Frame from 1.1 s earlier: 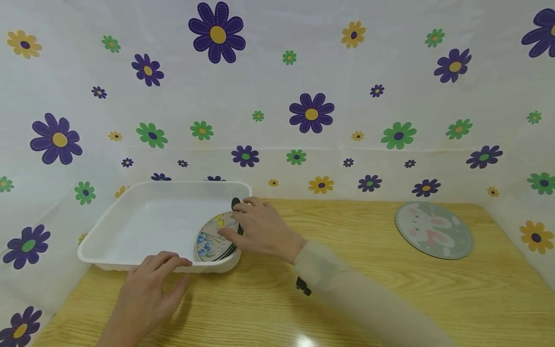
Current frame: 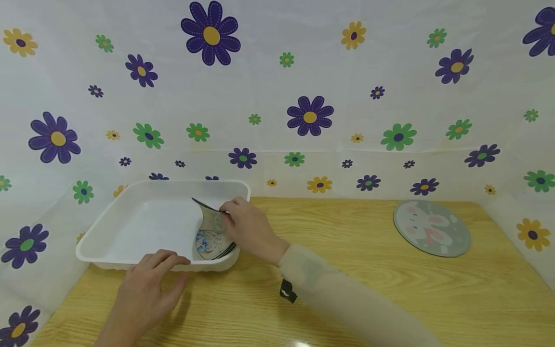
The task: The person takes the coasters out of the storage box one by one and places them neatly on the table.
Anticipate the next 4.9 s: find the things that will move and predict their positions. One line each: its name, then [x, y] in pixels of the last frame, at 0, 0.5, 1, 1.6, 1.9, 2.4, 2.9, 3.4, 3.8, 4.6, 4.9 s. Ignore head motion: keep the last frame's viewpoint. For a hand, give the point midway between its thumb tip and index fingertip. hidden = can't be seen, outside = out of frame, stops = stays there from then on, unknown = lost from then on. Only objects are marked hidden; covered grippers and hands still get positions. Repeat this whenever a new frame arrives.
round floral coaster: [212, 226] [221, 216] [223, 215] [231, 210] [233, 209] [236, 208] [247, 203] [269, 194] [287, 193] [312, 196] [319, 197]
right hand: [217, 211] [232, 198] [242, 202] [253, 199] [257, 199] [260, 200] [272, 196] [293, 191] [309, 192] [334, 196] [340, 197]

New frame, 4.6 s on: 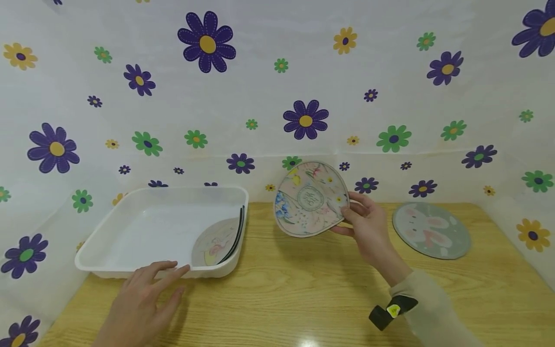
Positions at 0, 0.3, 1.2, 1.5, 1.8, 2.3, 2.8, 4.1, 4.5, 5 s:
round floral coaster: [310, 199] [317, 199] [327, 205] [330, 207] [334, 210] [339, 213] [344, 215] [352, 222] [353, 225] [355, 227]
right hand: [332, 198] [338, 199] [346, 205] [350, 208] [353, 209] [356, 212] [361, 215] [368, 220] stops

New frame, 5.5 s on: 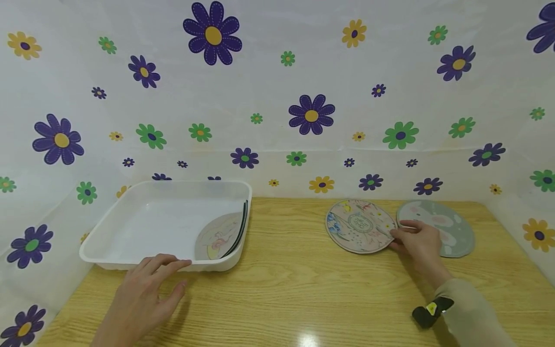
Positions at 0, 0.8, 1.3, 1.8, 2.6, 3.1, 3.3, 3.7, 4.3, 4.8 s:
right hand: [380, 223] [381, 223] [379, 225] [369, 226] [359, 226] [353, 226] [352, 225] [346, 225] [332, 223] [319, 224]

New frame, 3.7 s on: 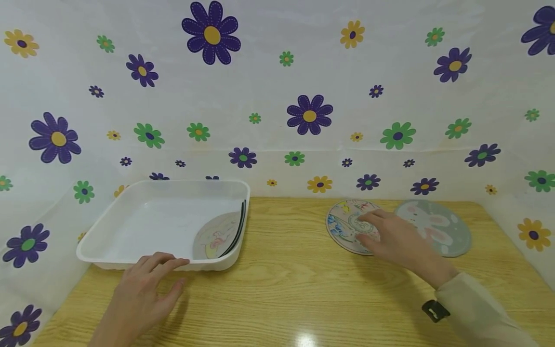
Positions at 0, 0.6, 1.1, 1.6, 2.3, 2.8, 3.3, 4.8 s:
right hand: [344, 224] [330, 223] [317, 223] [305, 224] [289, 226] [278, 228] [268, 229] [238, 230]

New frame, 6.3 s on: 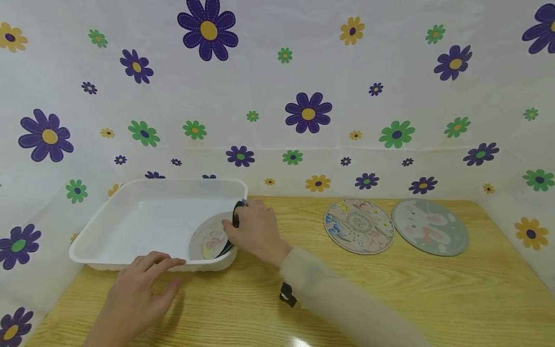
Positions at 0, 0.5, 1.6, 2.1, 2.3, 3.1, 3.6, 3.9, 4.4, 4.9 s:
pale unicorn and moon coaster: [213, 235] [216, 230] [231, 218] [232, 214] [232, 213] [231, 206] [240, 201] [250, 200] [270, 198] [283, 197]
right hand: [226, 223] [227, 212] [240, 203] [244, 203] [246, 203] [253, 199] [264, 196] [273, 196] [293, 196] [305, 196]

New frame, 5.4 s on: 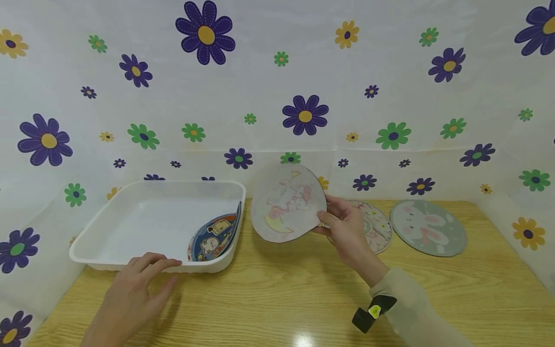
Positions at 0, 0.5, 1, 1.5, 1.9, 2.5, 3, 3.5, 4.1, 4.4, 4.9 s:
pale unicorn and moon coaster: [288, 202] [292, 206] [293, 209] [290, 212] [290, 214] [291, 218] [289, 220] [289, 224] stops
right hand: [309, 202] [310, 205] [310, 208] [308, 210] [307, 211] [307, 212] [304, 213] [306, 215] [307, 215] [307, 218] [311, 223]

